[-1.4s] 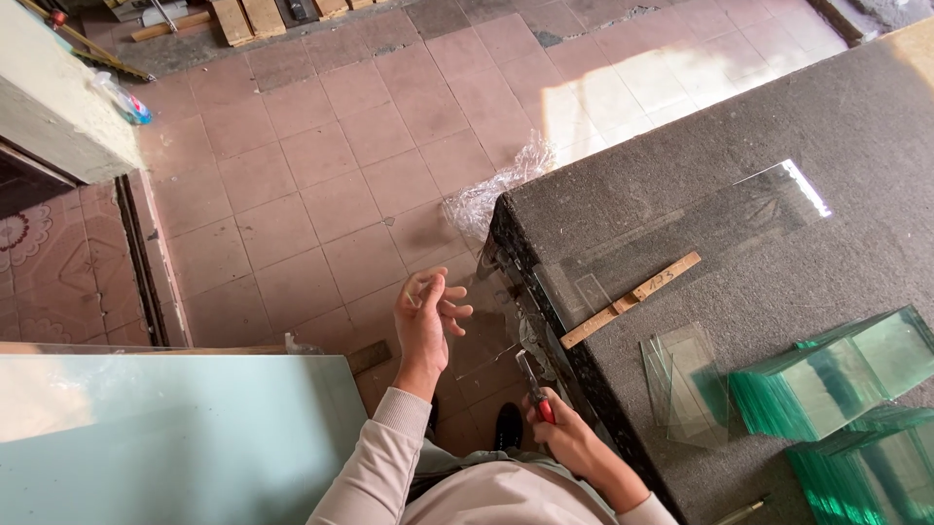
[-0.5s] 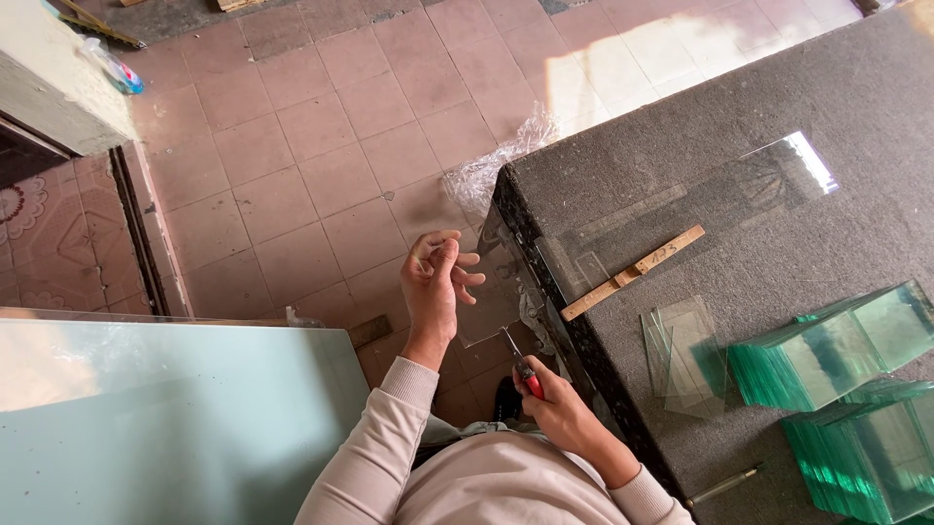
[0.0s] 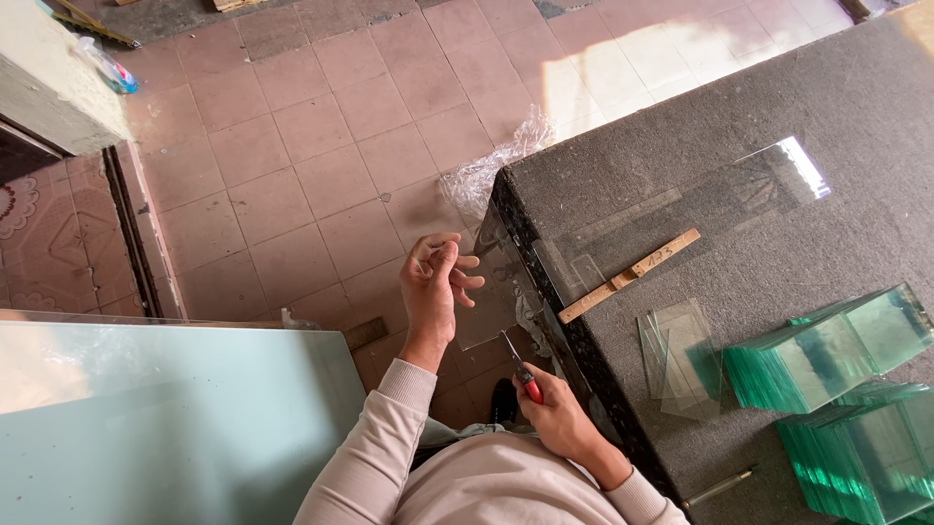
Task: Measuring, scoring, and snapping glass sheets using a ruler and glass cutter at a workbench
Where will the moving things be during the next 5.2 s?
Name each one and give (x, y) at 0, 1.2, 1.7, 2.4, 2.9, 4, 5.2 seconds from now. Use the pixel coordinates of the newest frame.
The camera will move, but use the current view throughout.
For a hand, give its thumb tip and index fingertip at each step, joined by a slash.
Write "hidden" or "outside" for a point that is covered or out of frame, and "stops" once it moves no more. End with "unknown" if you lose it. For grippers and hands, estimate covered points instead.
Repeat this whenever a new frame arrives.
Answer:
right hand: (521, 393)/(531, 401) (525, 408)/(516, 392) (519, 395)/(525, 401) (536, 411)/(520, 386) (527, 410)/(512, 393) (521, 397)/(521, 398) (525, 404)/(511, 390)

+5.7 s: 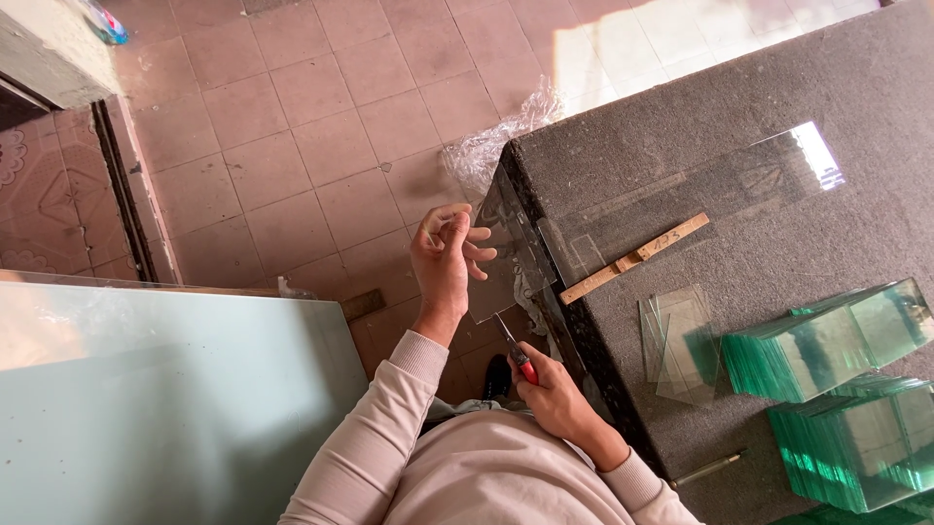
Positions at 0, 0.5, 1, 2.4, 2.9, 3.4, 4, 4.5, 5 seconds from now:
red-handled pliers: (520, 357) (524, 361) (528, 358) (664, 462) (754, 442) stops
small clear glass pane with chipped edge: (490, 268) (496, 268) (486, 263) (570, 354) (659, 362) hidden hidden hidden hidden
bunch of small glass panes: (679, 343) (679, 343) (679, 343) (679, 343) (679, 343) (676, 334) (663, 315) (660, 318) (680, 323)
left hand: (463, 215)/(469, 213) (469, 216)/(477, 215) (457, 211)/(463, 208) (570, 327)/(568, 318) (653, 334)/(650, 332) (665, 343)/(622, 324) (667, 339)/(623, 328) (675, 328)/(630, 320) (667, 342)/(650, 309)
right hand: (524, 383)/(517, 379) (521, 381)/(523, 382) (536, 394)/(518, 364) (657, 462)/(661, 470) (731, 403)/(756, 394) (696, 362)/(725, 346) (669, 330)/(706, 311) (668, 330)/(681, 328) (702, 347)/(712, 332)

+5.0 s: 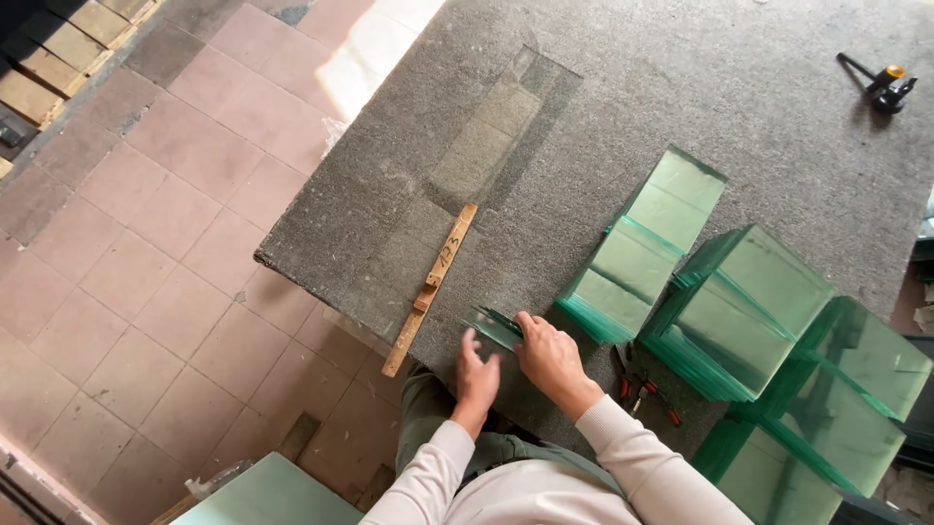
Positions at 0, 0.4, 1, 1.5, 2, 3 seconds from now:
bunch of small glass panes: (499, 328) (503, 334) (517, 336) (564, 341) (658, 401) (795, 492)
left hand: (500, 353)/(473, 327) (490, 356)/(479, 307) (511, 330)/(484, 322) (573, 338)/(536, 323) (683, 400)/(612, 310) (728, 499)/(730, 428)
right hand: (520, 347)/(520, 326) (519, 357)/(521, 337) (541, 354)/(541, 344) (589, 374)/(591, 365) (699, 450)/(653, 356) outside/(801, 461)

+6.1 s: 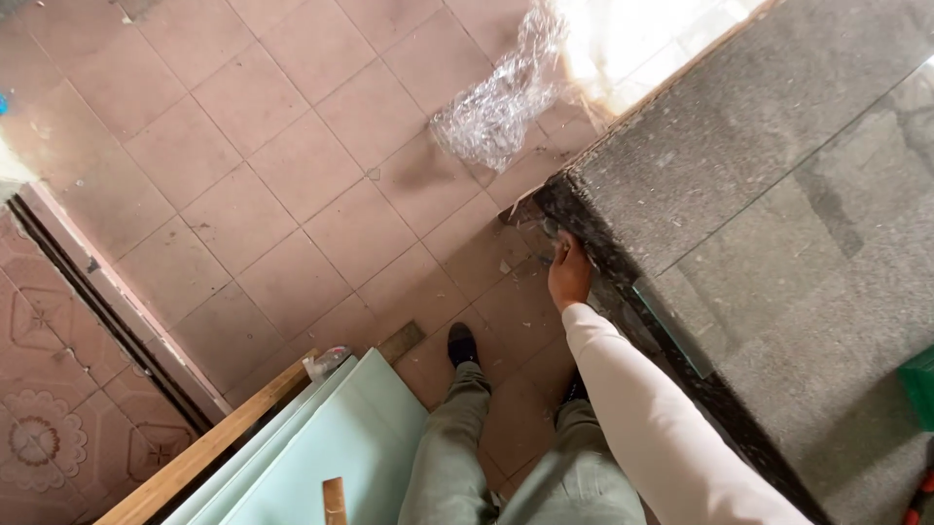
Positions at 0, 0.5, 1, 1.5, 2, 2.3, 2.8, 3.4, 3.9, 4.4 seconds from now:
wooden ruler marked 173: hidden hidden (414, 495) outside (720, 410) (714, 385) (723, 359) (721, 350) (833, 454) (788, 347)
pen-style glass cutter: hidden hidden hidden (868, 408) outside outside (887, 260) (814, 265) outside outside
right hand: (561, 244)/(559, 232) (558, 242)/(557, 233) (565, 248)/(561, 234) (879, 384)/(849, 383) outside outside (826, 248)/(811, 244) (765, 258)/(768, 258) (844, 357)/(847, 363) outside/(907, 430)

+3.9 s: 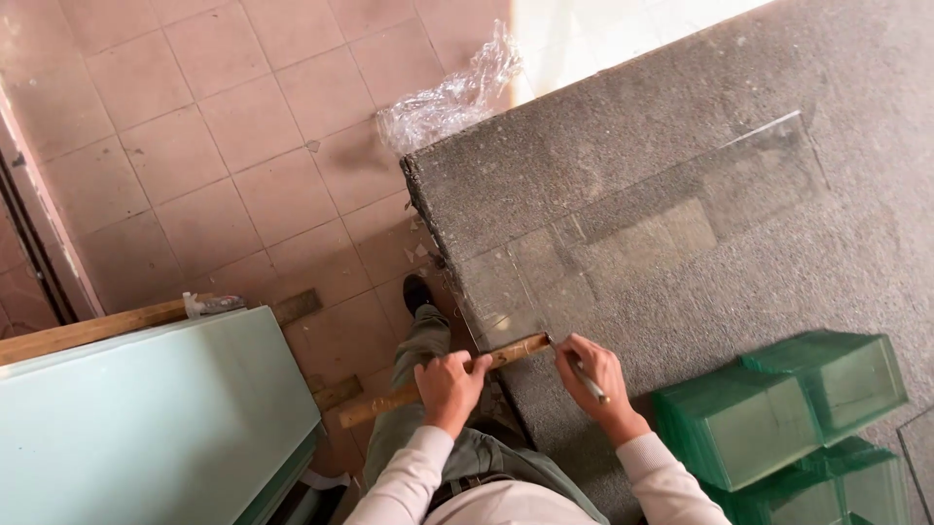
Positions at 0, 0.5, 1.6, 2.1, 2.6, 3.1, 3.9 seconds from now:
wooden ruler marked 173: (445, 381) (458, 286) (392, 321) (396, 299) (394, 296) (392, 295) (404, 308)
pen-style glass cutter: (582, 376) (608, 419) (633, 401) (570, 274) (523, 255) (521, 265) (531, 289)
left hand: (491, 353)/(471, 369) (477, 306)/(467, 309) (423, 296)/(411, 313) (438, 275)/(424, 289) (437, 272)/(421, 288) (437, 271)/(420, 287) (453, 284)/(433, 298)
right hand: (557, 349)/(558, 354) (593, 411)/(577, 412) (627, 405)/(619, 396) (560, 255)/(544, 264) (503, 250)/(506, 250) (500, 253)/(507, 256) (515, 272)/(523, 283)

